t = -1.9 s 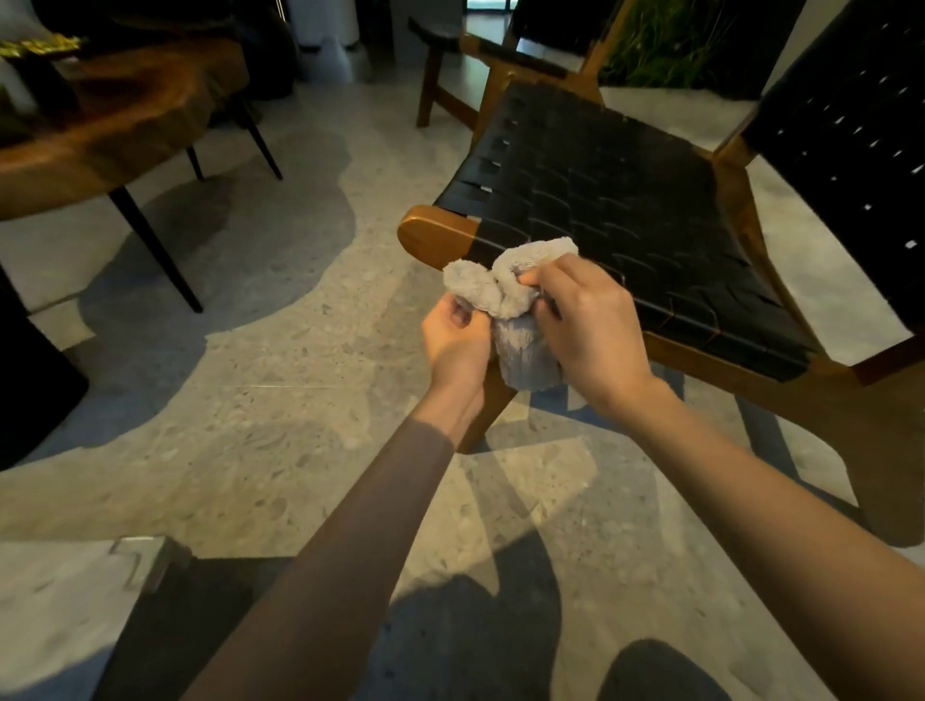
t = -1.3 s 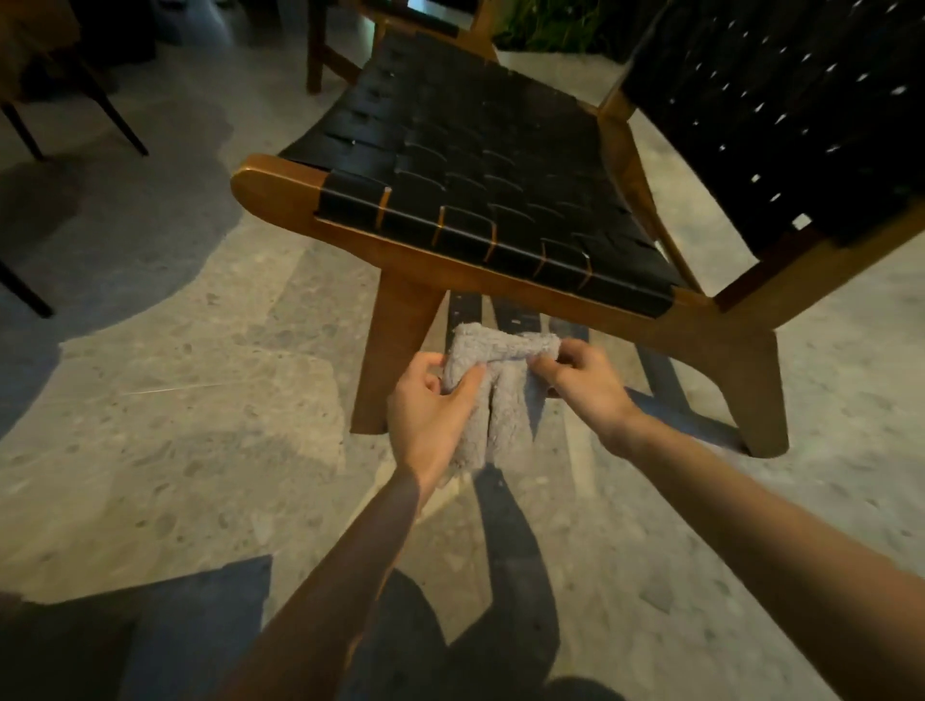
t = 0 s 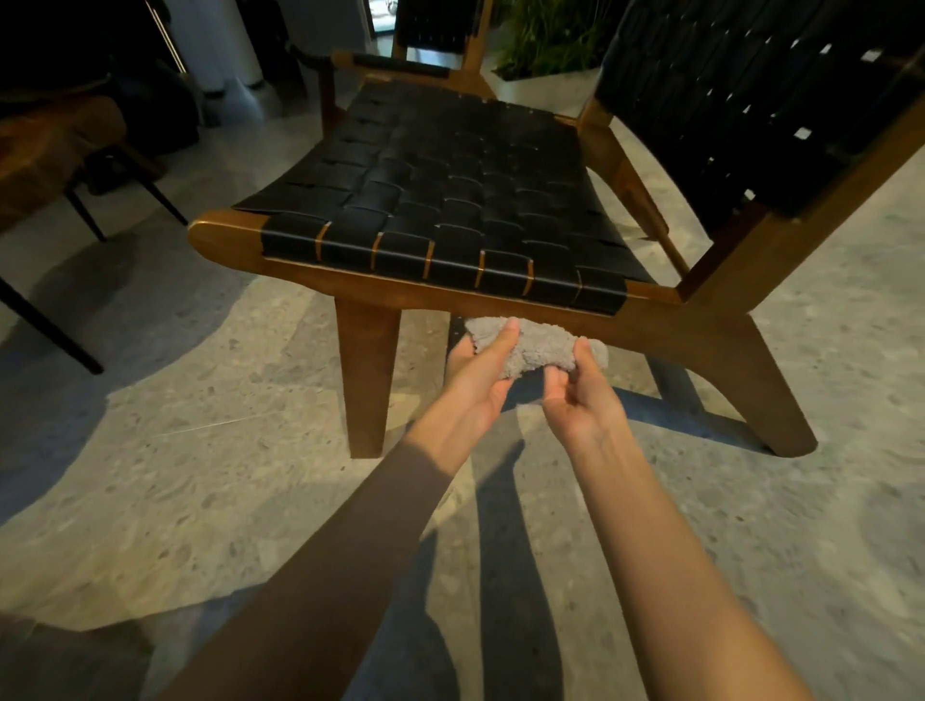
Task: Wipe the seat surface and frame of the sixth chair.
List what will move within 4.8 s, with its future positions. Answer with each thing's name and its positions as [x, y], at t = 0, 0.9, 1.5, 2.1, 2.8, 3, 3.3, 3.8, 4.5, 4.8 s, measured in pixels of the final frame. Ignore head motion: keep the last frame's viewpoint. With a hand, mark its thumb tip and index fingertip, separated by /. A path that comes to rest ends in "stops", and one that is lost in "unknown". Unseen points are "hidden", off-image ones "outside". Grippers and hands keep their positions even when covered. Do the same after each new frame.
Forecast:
gray cleaning cloth: [538, 347] [541, 349] [706, 397] [584, 355] [435, 344] [438, 369] [398, 358] [409, 359] [392, 380] [386, 384]
left hand: [522, 330]/[511, 321] [528, 333]/[520, 330] [704, 389]/[680, 380] [561, 375]/[550, 341] [409, 351]/[427, 342] [395, 402]/[389, 387] [343, 366]/[328, 320] [359, 391]/[343, 332] [355, 412]/[350, 347] [352, 411]/[348, 344]
right hand: [568, 338]/[558, 338] [567, 349]/[545, 333] [731, 411]/[715, 381] [612, 355]/[591, 337] [456, 339]/[441, 326] [463, 365]/[460, 345] [409, 339]/[415, 318] [418, 342]/[424, 313] [402, 362]/[411, 332] [391, 348]/[411, 326]

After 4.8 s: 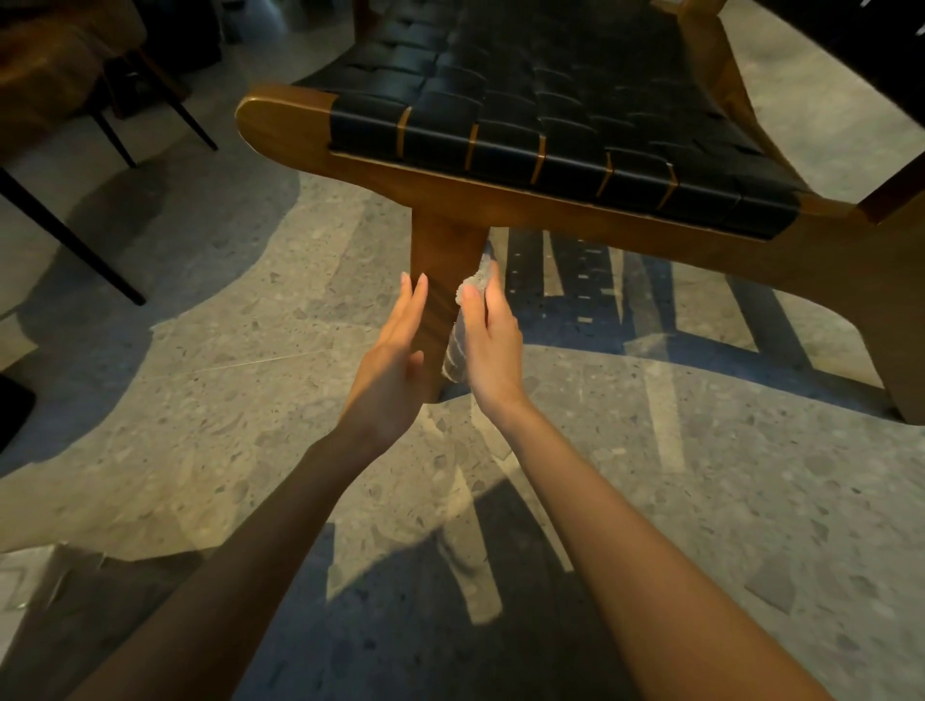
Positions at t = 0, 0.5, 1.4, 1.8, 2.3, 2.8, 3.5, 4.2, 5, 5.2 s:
gray cleaning cloth: [461, 321] [477, 299] [501, 400] [568, 401] [575, 137] hidden outside outside outside outside
left hand: [424, 350]/[422, 271] [416, 357]/[416, 279] [440, 358]/[434, 303] [519, 375]/[510, 382] [465, 137]/[458, 145] unknown
right hand: [471, 278]/[490, 254] [460, 292]/[494, 260] [510, 364]/[495, 355] [567, 369]/[543, 365] [595, 70]/[533, 59] unknown

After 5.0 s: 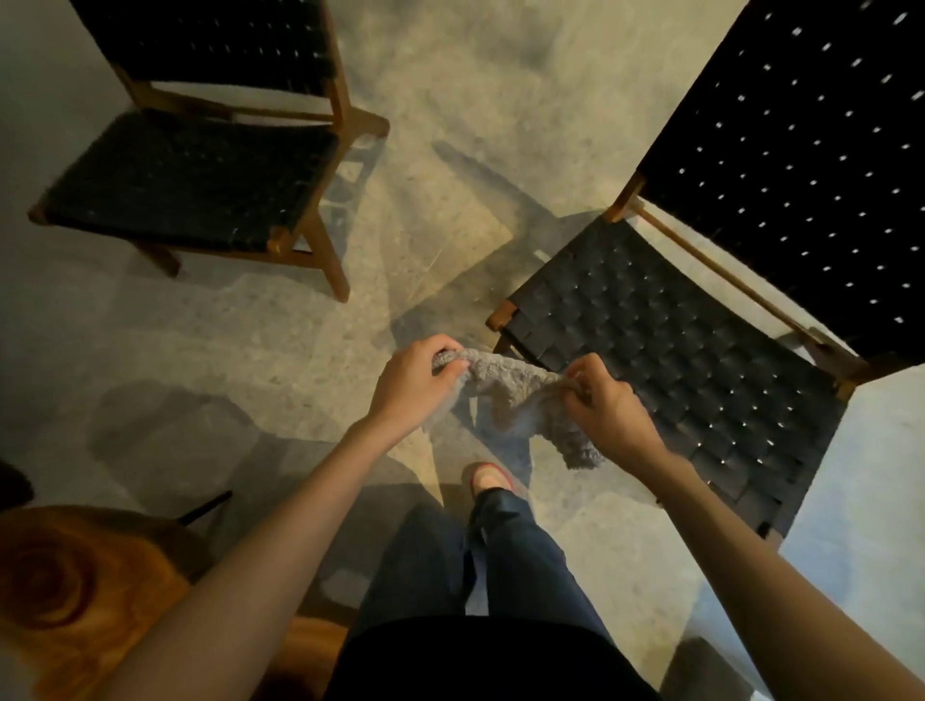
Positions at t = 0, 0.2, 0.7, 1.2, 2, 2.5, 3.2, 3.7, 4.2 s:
gray cleaning cloth: [517, 399] [518, 367] [448, 294] [460, 355] [505, 334] [511, 308] [514, 313] [510, 335] [502, 334]
left hand: [462, 357]/[459, 349] [470, 318]/[470, 313] [434, 245]/[446, 247] [457, 321]/[462, 322] [503, 311]/[504, 308] [509, 309]/[511, 289] [515, 306]/[520, 293] [501, 333]/[508, 325] [498, 335]/[504, 318]
right hand: [565, 386]/[563, 374] [569, 364]/[559, 355] [479, 315]/[479, 306] [484, 376]/[482, 368] [529, 352]/[535, 347] [517, 315]/[519, 310] [515, 315]/[513, 310] [502, 341]/[518, 334] [501, 342]/[509, 343]

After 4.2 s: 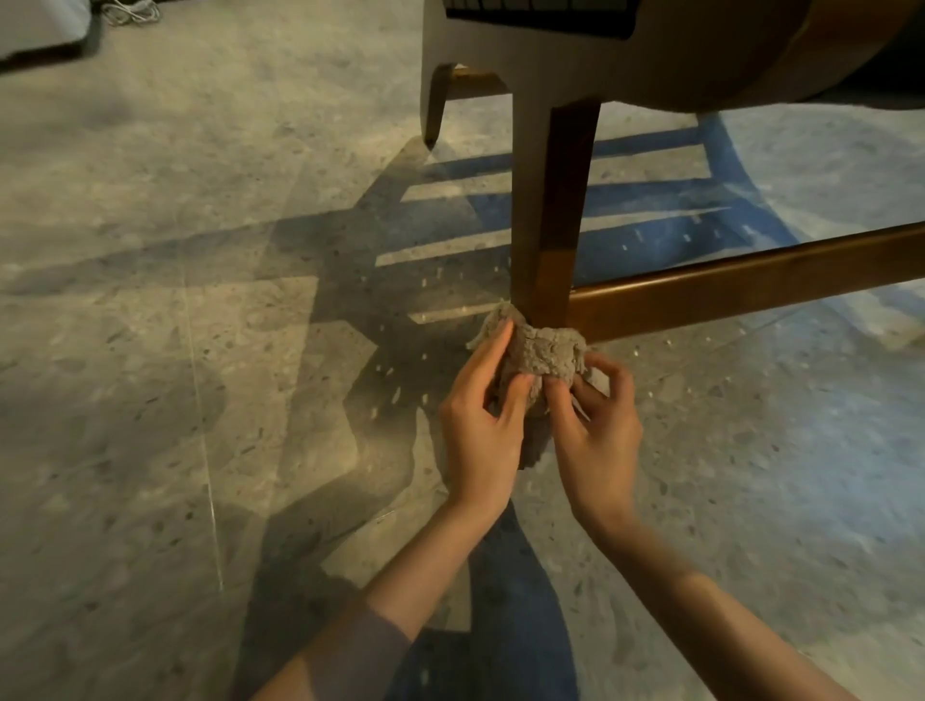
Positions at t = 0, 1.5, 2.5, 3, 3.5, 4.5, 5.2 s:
gray cleaning cloth: [535, 358] [742, 288] [672, 296] [759, 279] outside [704, 293] [785, 284]
left hand: [525, 378]/[500, 321] [643, 327]/[635, 249] [610, 320]/[615, 254] [706, 319]/[710, 269] outside [682, 327]/[671, 245] [757, 310]/[745, 252]
right hand: [553, 380]/[575, 355] [730, 288]/[747, 214] [657, 348]/[648, 261] [745, 322]/[741, 242] outside [688, 342]/[695, 259] [786, 306]/[787, 221]

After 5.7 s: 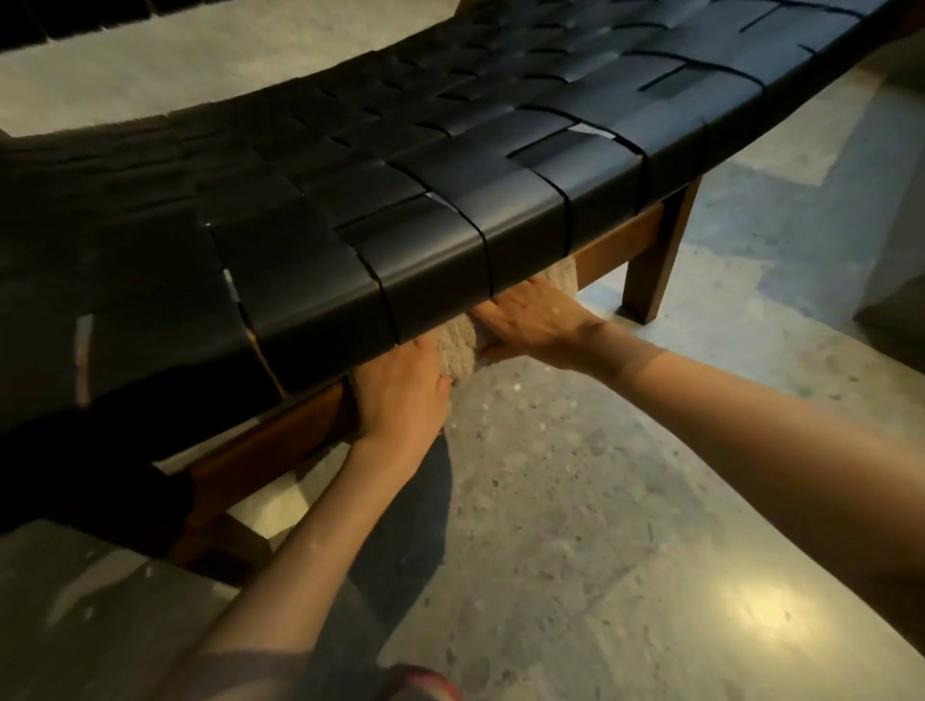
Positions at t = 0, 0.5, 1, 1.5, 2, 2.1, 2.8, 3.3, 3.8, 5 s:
gray cleaning cloth: [462, 340] [554, 285] [606, 243] [711, 202] [688, 169] [685, 165] [675, 201] [669, 272] [650, 281] [552, 366]
left hand: [443, 369]/[415, 337] [523, 313]/[505, 277] [591, 259]/[571, 234] [675, 185]/[667, 163] [705, 171]/[668, 134] [705, 165]/[665, 134] [707, 206]/[682, 180] [686, 283]/[658, 257] [655, 296]/[628, 263] [562, 352]/[565, 295]
right hand: [476, 350]/[450, 283] [563, 293]/[536, 238] [630, 253]/[618, 214] [744, 205]/[773, 179] [728, 147]/[719, 143] [721, 157]/[703, 143] [705, 204]/[692, 185] [700, 252]/[684, 227] [680, 253]/[662, 236] [584, 357]/[571, 328]

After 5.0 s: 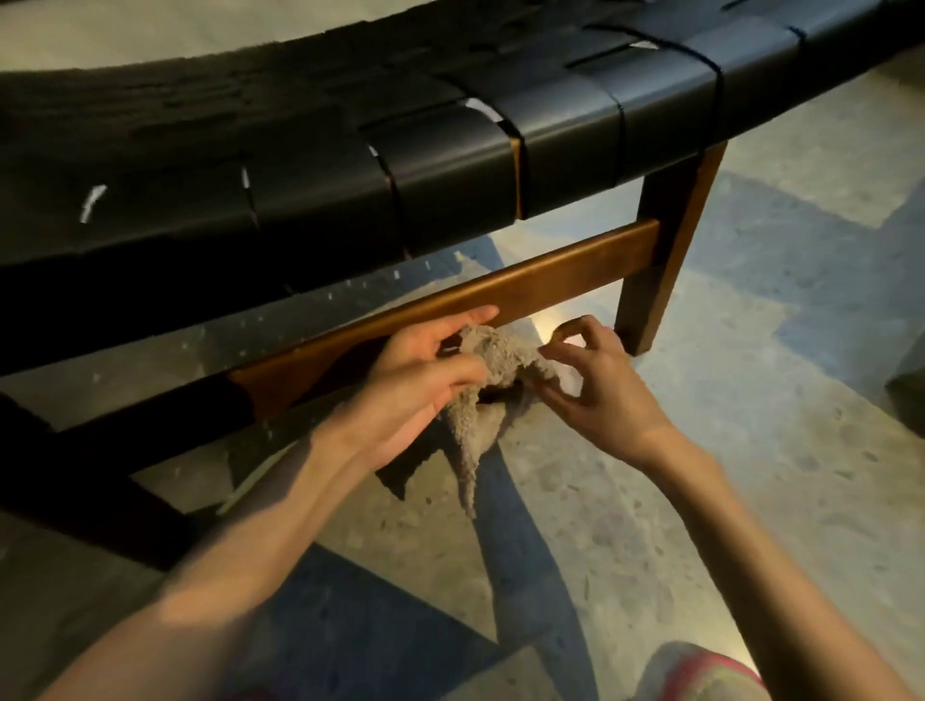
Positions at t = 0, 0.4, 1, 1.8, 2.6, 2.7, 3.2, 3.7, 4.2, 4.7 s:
gray cleaning cloth: [484, 387] [397, 375] [333, 383] [357, 382] [368, 450] [368, 450] [378, 459] [335, 469] [299, 459] [292, 432]
left hand: [487, 373]/[499, 309] [317, 345]/[325, 344] [295, 393]/[261, 339] [316, 416]/[313, 402] [316, 486]/[262, 469] [317, 473]/[280, 445] [316, 460]/[325, 429] [237, 439]/[239, 420] [229, 486]/[231, 471] [229, 460]/[248, 447]
right hand: [528, 383]/[521, 348] [421, 297]/[418, 266] [338, 388]/[337, 322] [424, 367]/[424, 366] [449, 408]/[469, 410] [431, 411]/[439, 405] [408, 425]/[392, 411] [374, 422]/[367, 407] [367, 436]/[374, 429] [342, 402]/[332, 400]

